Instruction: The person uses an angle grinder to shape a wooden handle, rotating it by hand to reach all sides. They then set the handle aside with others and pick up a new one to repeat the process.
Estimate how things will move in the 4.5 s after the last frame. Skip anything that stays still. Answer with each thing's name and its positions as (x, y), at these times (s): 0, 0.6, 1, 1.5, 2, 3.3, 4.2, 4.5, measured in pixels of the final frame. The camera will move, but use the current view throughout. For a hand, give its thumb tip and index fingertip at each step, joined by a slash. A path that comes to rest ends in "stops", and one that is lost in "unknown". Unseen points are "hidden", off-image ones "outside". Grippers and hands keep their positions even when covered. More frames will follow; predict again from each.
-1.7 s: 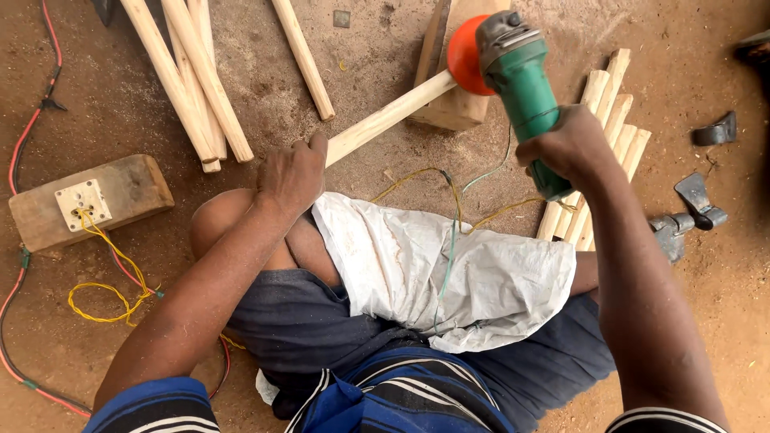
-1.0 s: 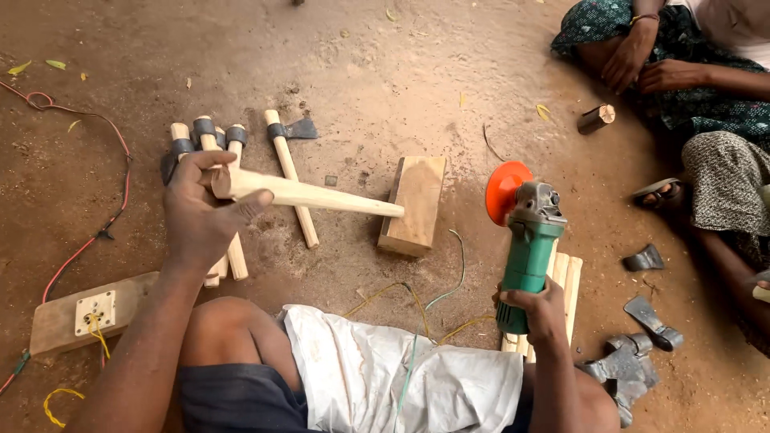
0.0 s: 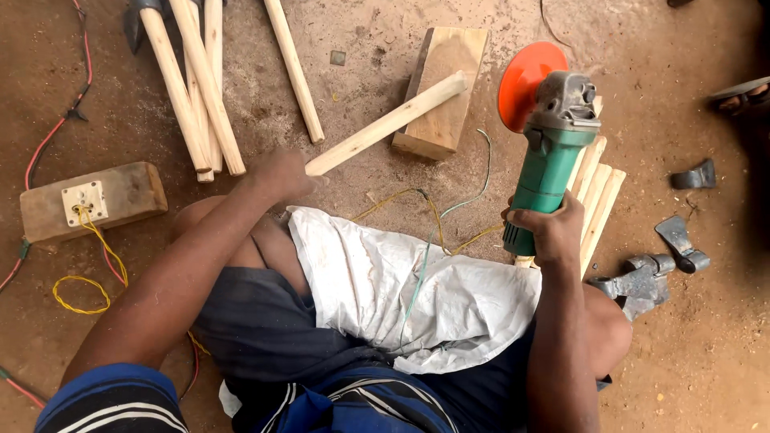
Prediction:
green angle grinder with orange disc: (551, 150) (513, 160) (503, 166) (446, 155) (436, 147) (433, 152) (436, 153) (409, 161)
pale wooden axe handle: (378, 129) (392, 152) (386, 161) (374, 145) (368, 132) (361, 130) (363, 131) (354, 134)
left hand: (328, 189)/(306, 178) (322, 200)/(310, 191) (319, 206)/(311, 197) (312, 195)/(298, 184) (313, 174)/(288, 162) (302, 170)/(280, 168) (290, 162)/(278, 175) (292, 163)/(284, 189)
right hand: (517, 216)/(524, 194) (501, 217)/(510, 201) (486, 228)/(498, 204) (435, 219)/(447, 197) (422, 211)/(435, 193) (415, 221)/(428, 208) (416, 218)/(426, 204) (404, 229)/(416, 213)

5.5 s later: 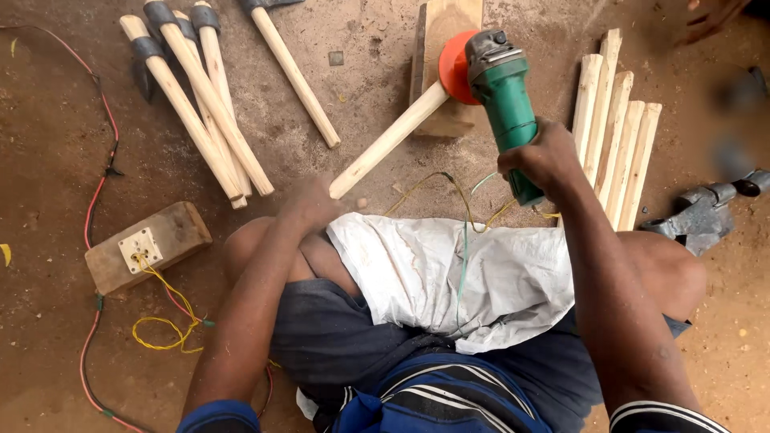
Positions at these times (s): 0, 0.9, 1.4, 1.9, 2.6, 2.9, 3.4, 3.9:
green angle grinder with orange disc: (504, 105) (515, 107) (535, 81) (537, 91) (503, 140) (548, 86) (507, 102) (570, 101)
pale wooden axe handle: (395, 135) (403, 142) (417, 131) (415, 134) (413, 138) (416, 132) (457, 159) (432, 137)
left hand: (360, 185)/(340, 191) (363, 213)/(353, 211) (367, 215)/(359, 214) (367, 220)/(359, 217) (368, 209)/(358, 190) (368, 210)/(360, 191) (379, 224)/(385, 210) (373, 199)/(361, 191)
right hand: (499, 171)/(510, 144) (527, 165)/(537, 144) (527, 149)/(538, 128) (537, 168)/(548, 142) (516, 206)/(527, 175) (547, 150)/(557, 128) (525, 185)/(535, 157) (568, 165)/(575, 142)

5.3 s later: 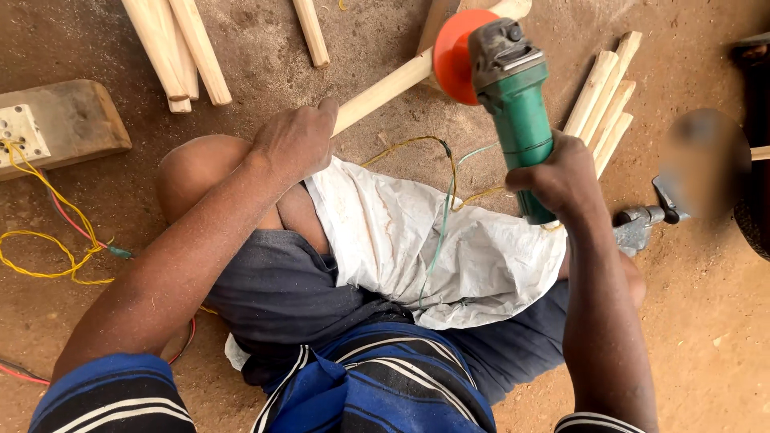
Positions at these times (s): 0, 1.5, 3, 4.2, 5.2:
green angle grinder with orange disc: (516, 109) (462, 116) (458, 87) (460, 87) (470, 91)
pale wooden axe handle: (410, 75) (403, 57) (378, 43) (382, 37) (376, 44)
left hand: (334, 142)/(321, 122) (329, 143)/(323, 128) (303, 87)/(268, 84) (292, 86)/(260, 95) (320, 133)/(292, 130)
right hand: (510, 185)/(522, 158) (478, 190)/(492, 153) (440, 155)/(452, 142) (424, 167)/(436, 146) (458, 171)/(473, 146)

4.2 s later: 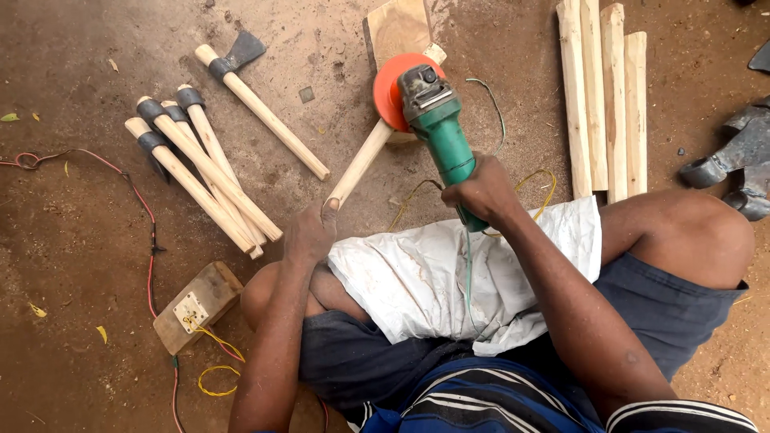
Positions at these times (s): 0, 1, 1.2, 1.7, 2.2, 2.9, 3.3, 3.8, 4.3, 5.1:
green angle grinder with orange disc: (442, 135) (445, 136) (422, 173) (515, 35) (536, 85) (531, 93) (494, 131) (538, 87) (480, 151) (535, 89)
pale wooden axe handle: (379, 136) (373, 145) (379, 143) (406, 162) (408, 166) (410, 171) (409, 176) (414, 163) stops
left hand: (335, 205)/(325, 219) (365, 225)/(351, 231) (367, 224)/(355, 227) (372, 234)/(360, 219) (378, 223)/(360, 217) (364, 216)/(358, 219) (366, 221)/(358, 220) (372, 226)/(362, 222) (374, 232)/(366, 222) (364, 220)/(357, 217)
right hand: (446, 209)/(455, 186) (469, 200)/(481, 170) (468, 221)/(471, 185) (528, 99)/(548, 81) (552, 142)/(562, 118) (543, 153)/(555, 130) (513, 185)/(523, 162) (552, 162)/(564, 134) (506, 218)/(513, 180) (541, 151)/(553, 131)

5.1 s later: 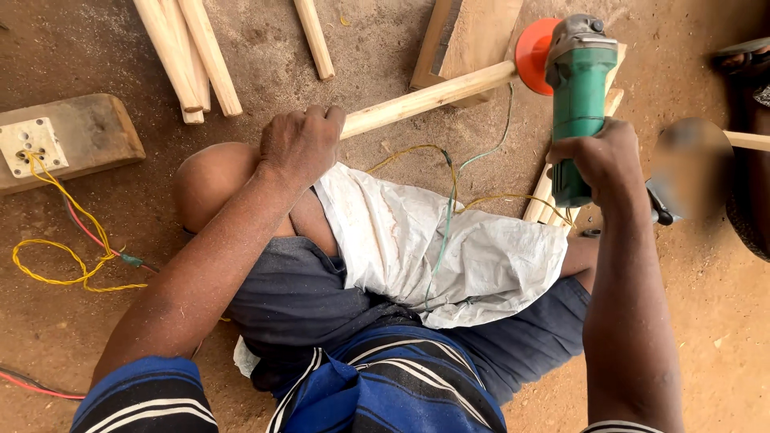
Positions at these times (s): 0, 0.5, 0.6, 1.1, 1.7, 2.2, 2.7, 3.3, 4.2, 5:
green angle grinder with orange disc: (579, 99) (551, 95) (569, 90) (543, 118) (507, 102) (495, 92) (535, 76) (526, 78) (459, 92) (432, 92)
pale wooden axe handle: (423, 99) (413, 96) (420, 99) (413, 101) (408, 74) (407, 69) (404, 63) (380, 61) (366, 58) (373, 45)
left hand: (332, 128)/(327, 120) (338, 149)/(328, 134) (337, 150)/(328, 137) (336, 152)/(329, 140) (343, 147)/(322, 130) (351, 142)/(330, 105) (329, 131)/(316, 109) (334, 113)/(293, 100) (290, 128)/(265, 112) (312, 125)/(282, 99)
right hand: (551, 156)/(561, 144) (537, 164)/(552, 146) (537, 160)/(551, 145) (521, 185)/(535, 162) (500, 175)/(516, 149) (497, 161)/(511, 136) (521, 149)/(534, 136) (505, 143)/(514, 127) (435, 166)/(444, 139) (424, 168)/(435, 145)

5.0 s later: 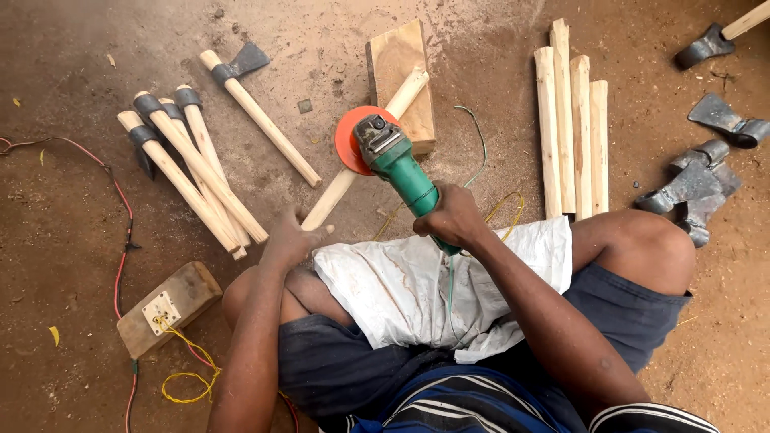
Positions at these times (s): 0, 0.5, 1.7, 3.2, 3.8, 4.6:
green angle grinder with orange disc: (402, 171) (407, 158) (479, 148) (508, 143) (429, 197) (457, 151)
pale wooden axe handle: (356, 161) (355, 164) (342, 189) (359, 176) (383, 179) (370, 176)
left hand: (335, 232)/(313, 224) (331, 218)/(315, 231) (298, 221)/(296, 253) (330, 230)/(316, 235) (334, 234)/(324, 231) (344, 258)/(342, 251)
right hand: (421, 228)/(428, 205) (423, 216)/(427, 197) (492, 205)/(485, 193) (508, 195)/(511, 180) (466, 248)/(469, 215) (474, 214)/(478, 189)

